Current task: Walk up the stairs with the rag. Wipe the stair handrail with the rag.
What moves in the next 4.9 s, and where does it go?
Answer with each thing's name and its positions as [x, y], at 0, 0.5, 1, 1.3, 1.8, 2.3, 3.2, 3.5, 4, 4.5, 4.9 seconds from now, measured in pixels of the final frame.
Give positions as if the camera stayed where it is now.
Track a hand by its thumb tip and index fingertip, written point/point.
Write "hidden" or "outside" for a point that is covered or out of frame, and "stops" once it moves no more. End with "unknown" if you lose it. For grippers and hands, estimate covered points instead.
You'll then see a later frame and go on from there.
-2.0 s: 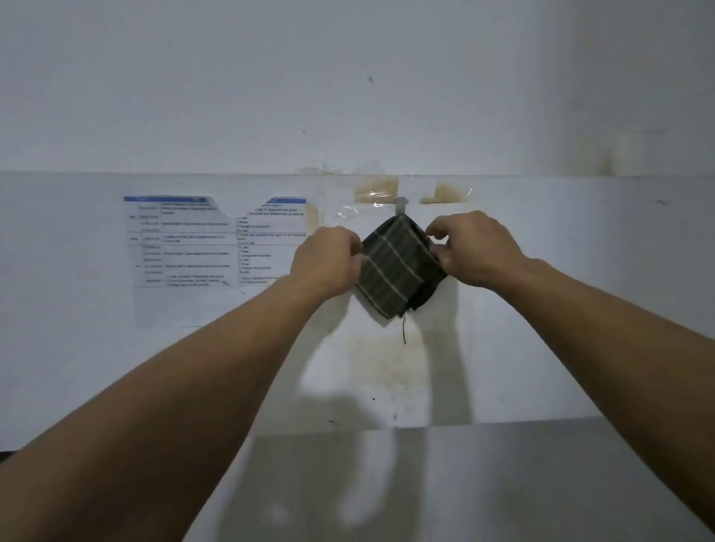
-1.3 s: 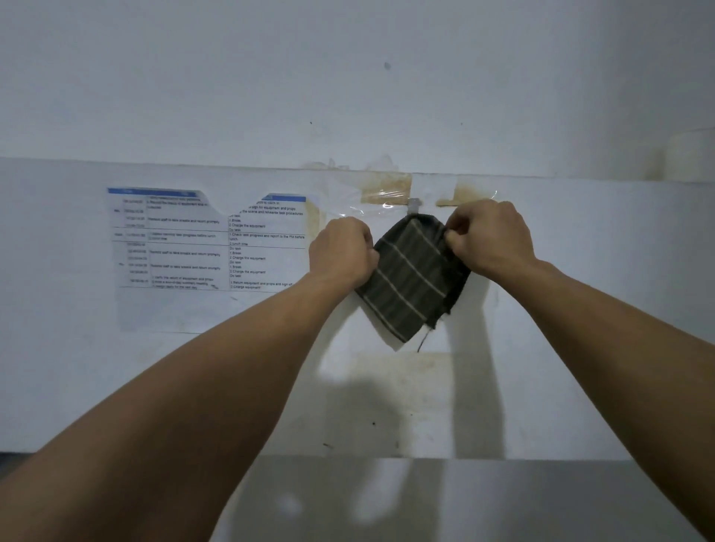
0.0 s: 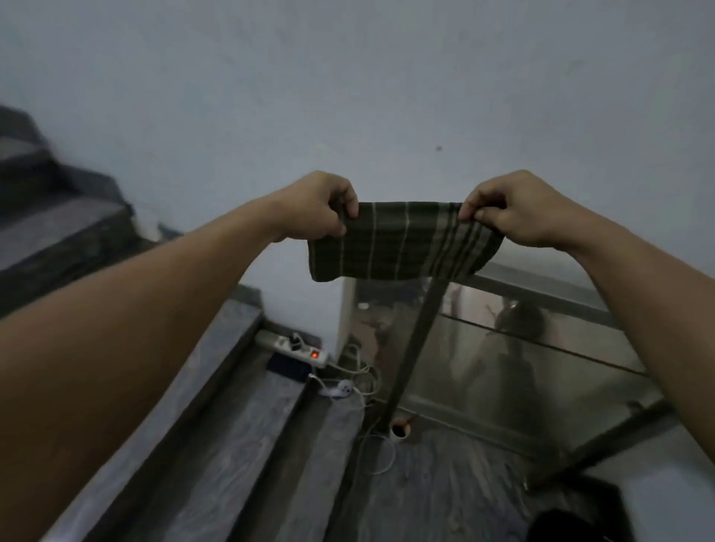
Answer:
green plaid rag: [402, 240] [118, 241] outside outside hidden hidden hidden hidden hidden hidden hidden
left hand: [341, 230]/[354, 219] [19, 251]/[37, 244] outside outside unknown
right hand: [478, 215]/[462, 222] [177, 203]/[162, 196] outside outside unknown

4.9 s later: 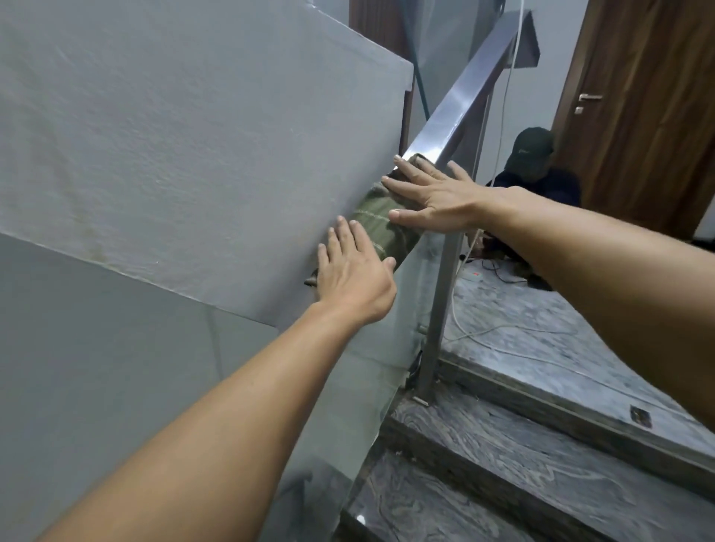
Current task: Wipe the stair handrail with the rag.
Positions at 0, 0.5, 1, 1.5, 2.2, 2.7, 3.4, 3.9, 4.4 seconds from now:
green plaid rag: [380, 220] [381, 230] [372, 242] [358, 274] [318, 345] [265, 430] outside outside outside
left hand: [387, 257]/[349, 218] [393, 263]/[356, 245] [370, 281]/[332, 240] [350, 315]/[315, 268] [302, 400]/[277, 341] [248, 505]/[210, 436] outside outside outside
right hand: [391, 213]/[383, 178] [395, 223]/[376, 184] [401, 233]/[370, 189] [389, 260]/[351, 223] [353, 320]/[312, 290] [310, 399]/[263, 363] outside/[145, 525] outside outside

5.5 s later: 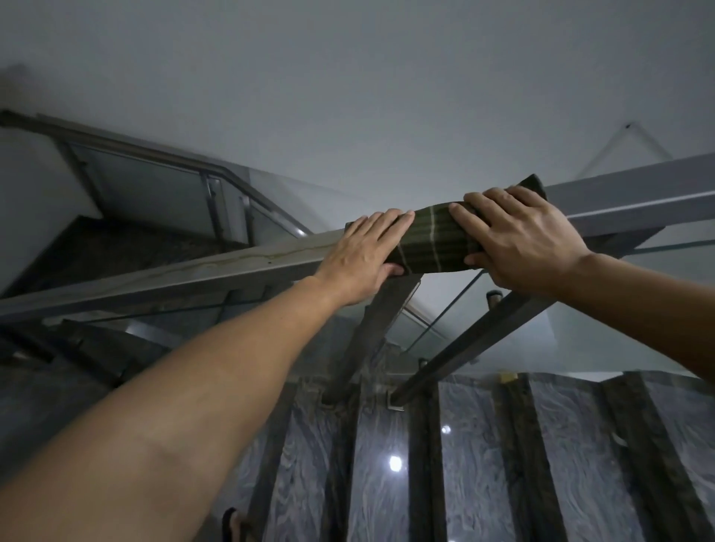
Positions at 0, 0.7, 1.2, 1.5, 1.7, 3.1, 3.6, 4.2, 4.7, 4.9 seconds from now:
green plaid rag: [436, 238] [345, 255] [281, 267] [248, 273] [221, 276] [90, 301] [46, 308] [3, 315] outside outside
left hand: [400, 268]/[406, 211] [318, 280]/[320, 229] [258, 288]/[260, 241] [228, 292]/[228, 248] [204, 295]/[203, 252] [82, 314]/[79, 279] [42, 322]/[37, 289] outside outside outside
right hand: [468, 259]/[462, 205] [370, 273]/[365, 224] [302, 283]/[298, 238] [266, 288]/[261, 245] [233, 292]/[228, 249] [96, 312]/[92, 279] [51, 319]/[47, 289] [8, 325]/[6, 299] [2, 328]/outside [1, 328]/[0, 298]

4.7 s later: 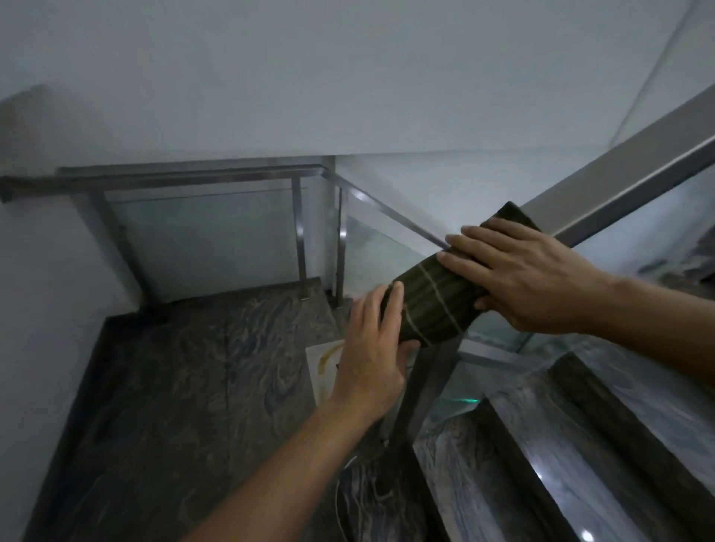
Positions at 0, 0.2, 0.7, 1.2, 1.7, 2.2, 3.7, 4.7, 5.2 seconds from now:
green plaid rag: [436, 296] [436, 295] [412, 311] [396, 320] [376, 339] [353, 374] [336, 390] [328, 395] [326, 386]
left hand: [421, 334]/[398, 279] [413, 332]/[393, 283] [397, 363]/[369, 296] [368, 365]/[375, 304] [368, 358]/[367, 298] [344, 373]/[361, 344] [328, 366]/[333, 372] [314, 378]/[342, 371] [311, 374]/[339, 373]
right hand: [478, 307]/[443, 250] [472, 309]/[445, 249] [445, 327]/[424, 260] [428, 340]/[422, 271] [391, 350]/[418, 302] [341, 408]/[372, 380] [317, 426]/[353, 402] [310, 417]/[349, 412] [302, 421]/[343, 400]

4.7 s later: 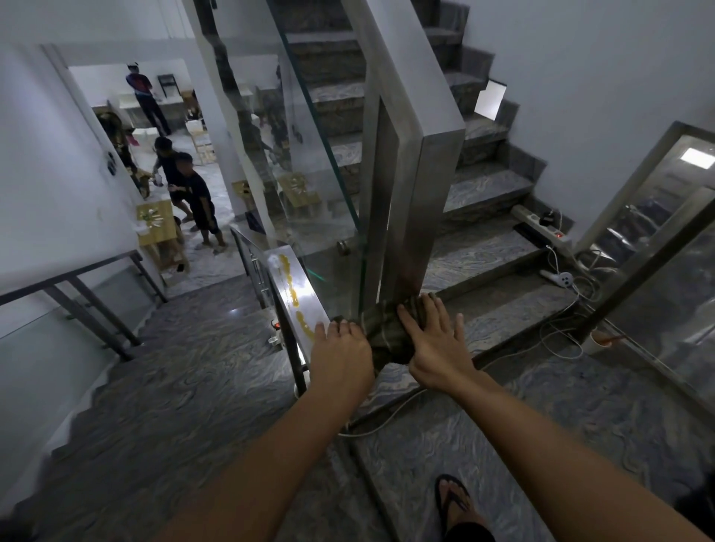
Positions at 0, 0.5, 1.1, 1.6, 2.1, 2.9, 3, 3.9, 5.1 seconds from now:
green plaid rag: [384, 331] [374, 334] [376, 333] [357, 335] [348, 335] [375, 333] [379, 332] [382, 331] [374, 336]
left hand: [367, 351]/[351, 319] [361, 358]/[360, 317] [382, 362]/[355, 321] [359, 347]/[328, 320] [332, 334]/[322, 301] [377, 357]/[354, 315] [381, 359]/[361, 316] [379, 349]/[370, 311] [365, 359]/[351, 318]
right hand: [407, 354]/[402, 301] [415, 361]/[388, 310] [414, 360]/[401, 303] [402, 364]/[381, 311] [385, 365]/[375, 319] [403, 332]/[414, 308] [406, 329]/[416, 306] [413, 318]/[416, 295] [407, 343]/[416, 318]

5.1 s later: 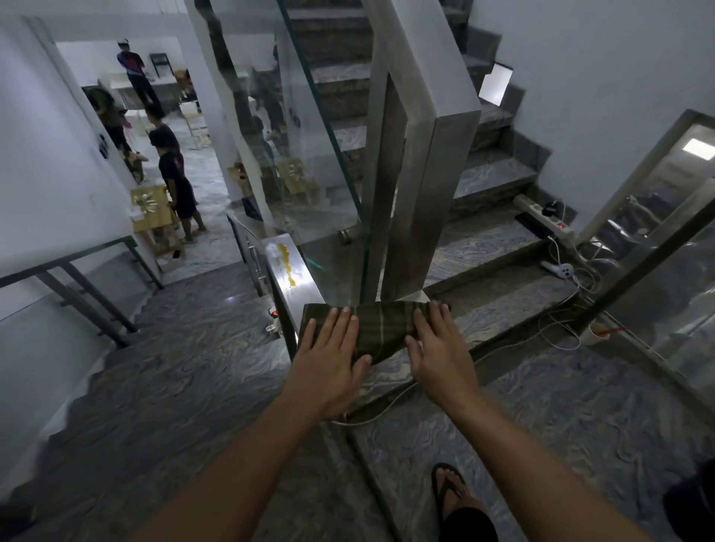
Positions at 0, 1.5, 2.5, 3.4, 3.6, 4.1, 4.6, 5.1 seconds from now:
green plaid rag: [377, 329] [316, 330] [301, 289] [295, 281] [295, 286] [305, 319] [350, 332] [380, 335]
left hand: [368, 353]/[354, 310] [305, 303]/[308, 272] [296, 269]/[300, 244] [287, 258]/[276, 237] [286, 265]/[270, 244] [294, 297]/[270, 277] [340, 328]/[310, 295] [367, 346]/[355, 315]
right hand: [411, 336]/[419, 310] [335, 358]/[333, 332] [298, 341]/[308, 318] [290, 314]/[300, 280] [294, 323]/[300, 287] [308, 364]/[316, 330] [366, 364]/[376, 317] [414, 336]/[406, 307]

